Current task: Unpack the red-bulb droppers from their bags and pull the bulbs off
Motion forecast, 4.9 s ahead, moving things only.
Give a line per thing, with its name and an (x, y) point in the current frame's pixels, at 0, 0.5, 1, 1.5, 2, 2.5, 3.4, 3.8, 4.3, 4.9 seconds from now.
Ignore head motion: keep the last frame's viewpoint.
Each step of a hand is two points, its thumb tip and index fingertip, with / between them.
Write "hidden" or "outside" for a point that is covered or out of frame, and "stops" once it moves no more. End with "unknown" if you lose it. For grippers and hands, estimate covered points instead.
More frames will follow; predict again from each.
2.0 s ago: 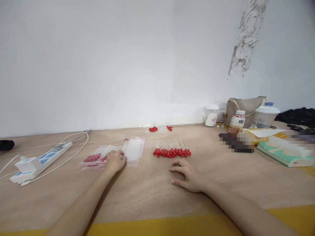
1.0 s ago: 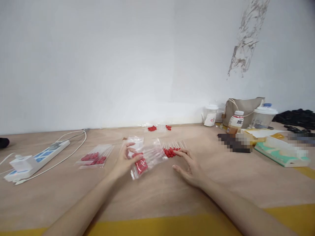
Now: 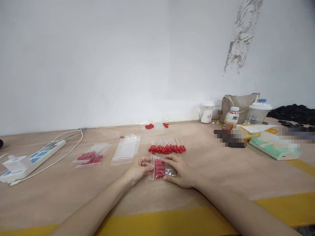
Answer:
clear zip bag: (164, 169) (171, 174) (168, 177) (170, 180) (168, 180) (167, 176) (166, 168) (166, 167) (167, 166) (168, 164)
left hand: (158, 166)/(155, 159) (158, 170)/(161, 166) (156, 170)/(156, 166) (158, 167)/(156, 167) (159, 163)/(155, 168) (156, 161)/(152, 165) (156, 172)/(156, 165) (158, 174)/(160, 167) (158, 172)/(160, 170) (159, 169)/(162, 167)
right hand: (166, 180)/(162, 161) (159, 166)/(151, 166) (156, 164)/(154, 167) (159, 163)/(157, 166) (159, 164)/(156, 168) (159, 157)/(159, 157) (170, 175)/(168, 165) (171, 171)/(168, 165) (171, 169)/(168, 161) (171, 169)/(169, 161)

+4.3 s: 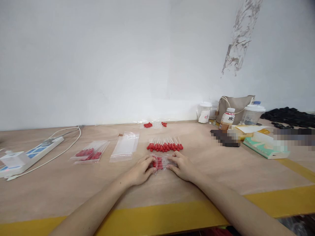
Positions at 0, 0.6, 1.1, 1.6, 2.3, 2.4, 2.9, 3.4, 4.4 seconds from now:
bunch of red-bulb droppers: hidden (157, 163) (155, 163) (151, 164) (138, 165) (130, 161) (144, 145) (145, 146) (143, 145)
left hand: (156, 169)/(158, 167) (157, 166)/(160, 164) (152, 160)/(154, 161) (146, 168)/(151, 164) (138, 171)/(136, 171) (137, 161)/(133, 162) (149, 142)/(146, 144) (147, 145)/(145, 150) (144, 146)/(145, 148)

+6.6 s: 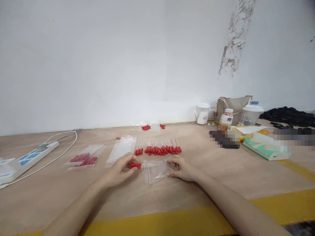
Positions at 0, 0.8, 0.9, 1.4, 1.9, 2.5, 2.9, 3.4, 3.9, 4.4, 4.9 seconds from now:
clear zip bag: (157, 172) (158, 171) (158, 171) (155, 176) (149, 187) (139, 178) (121, 149) stops
clear zip bag: (83, 155) (83, 155) (83, 155) (83, 155) (83, 155) (83, 155) (83, 155) (94, 151) (107, 145) (174, 170) (166, 169)
bunch of red-bulb droppers: (139, 166) (141, 149) (142, 146) (136, 151) stops
left hand: (136, 167)/(138, 165) (139, 147)/(145, 147) (141, 149)/(147, 147) (148, 166)/(154, 160) (140, 187)/(150, 171) (132, 176)/(134, 174) (121, 154)/(119, 146) unknown
right hand: (168, 176)/(166, 163) (168, 175)/(166, 164) (167, 175)/(167, 165) (167, 180)/(164, 162) (168, 185)/(158, 171) (167, 185)/(160, 165) (168, 184)/(161, 162) (168, 185)/(161, 162) (168, 170)/(164, 158) (170, 170)/(167, 156) (170, 185)/(163, 160)

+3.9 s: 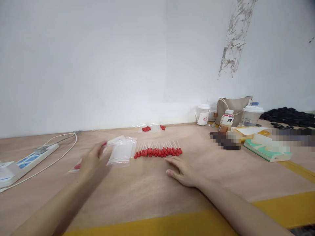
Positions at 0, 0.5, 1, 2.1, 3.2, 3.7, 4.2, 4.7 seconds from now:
clear zip bag: (108, 148) (176, 173) (168, 172) (173, 177) (170, 184) (167, 185) (166, 181) (164, 176)
left hand: (110, 150)/(112, 143) (167, 176)/(173, 168) (159, 166)/(157, 161) (161, 173)/(161, 168) (158, 169)/(158, 168) (160, 169)/(156, 170) (157, 166)/(153, 166) (155, 179)/(155, 173)
right hand: (169, 172)/(165, 160) (172, 172)/(168, 158) (171, 188)/(164, 162) (158, 167)/(149, 168) (158, 165)/(156, 168) (158, 165)/(156, 169) (158, 159)/(157, 157) (170, 177)/(170, 166)

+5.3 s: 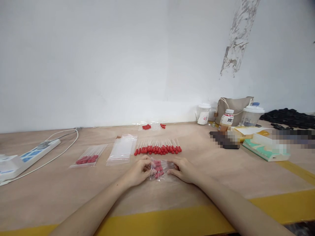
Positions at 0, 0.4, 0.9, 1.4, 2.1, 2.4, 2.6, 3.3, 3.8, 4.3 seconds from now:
bunch of red-bulb droppers: hidden hidden (157, 166) (153, 166) (126, 152) (130, 145) (136, 146) (135, 149) stops
left hand: (157, 171)/(157, 170) (160, 182)/(159, 172) (154, 169)/(157, 169) (153, 171)/(152, 168) (122, 153)/(121, 151) (131, 146)/(128, 145) (138, 148)/(136, 147) (139, 151)/(138, 147) (135, 149)/(135, 151) (156, 167)/(157, 162)
right hand: (168, 172)/(167, 163) (169, 170)/(169, 164) (169, 170)/(168, 162) (171, 169)/(172, 163) (175, 168)/(175, 162) (175, 168)/(175, 162) (175, 168)/(175, 163) (175, 168)/(175, 163) stops

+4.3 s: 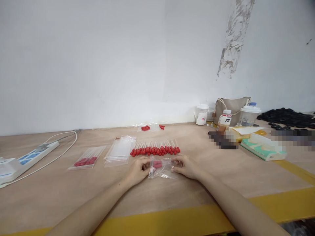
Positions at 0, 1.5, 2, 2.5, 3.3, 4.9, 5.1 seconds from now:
clear zip bag: (161, 168) hidden hidden (160, 171) (161, 174) (187, 144) (186, 144)
clear zip bag: (88, 158) (88, 158) (88, 158) (88, 158) (88, 158) hidden (95, 154)
bunch of red-bulb droppers: (160, 165) (127, 160) (122, 140) (136, 149) (133, 151) stops
left hand: (154, 168)/(156, 163) (125, 160)/(126, 156) (120, 142)/(119, 140) (139, 152)/(139, 148) (159, 180)/(162, 164) unknown

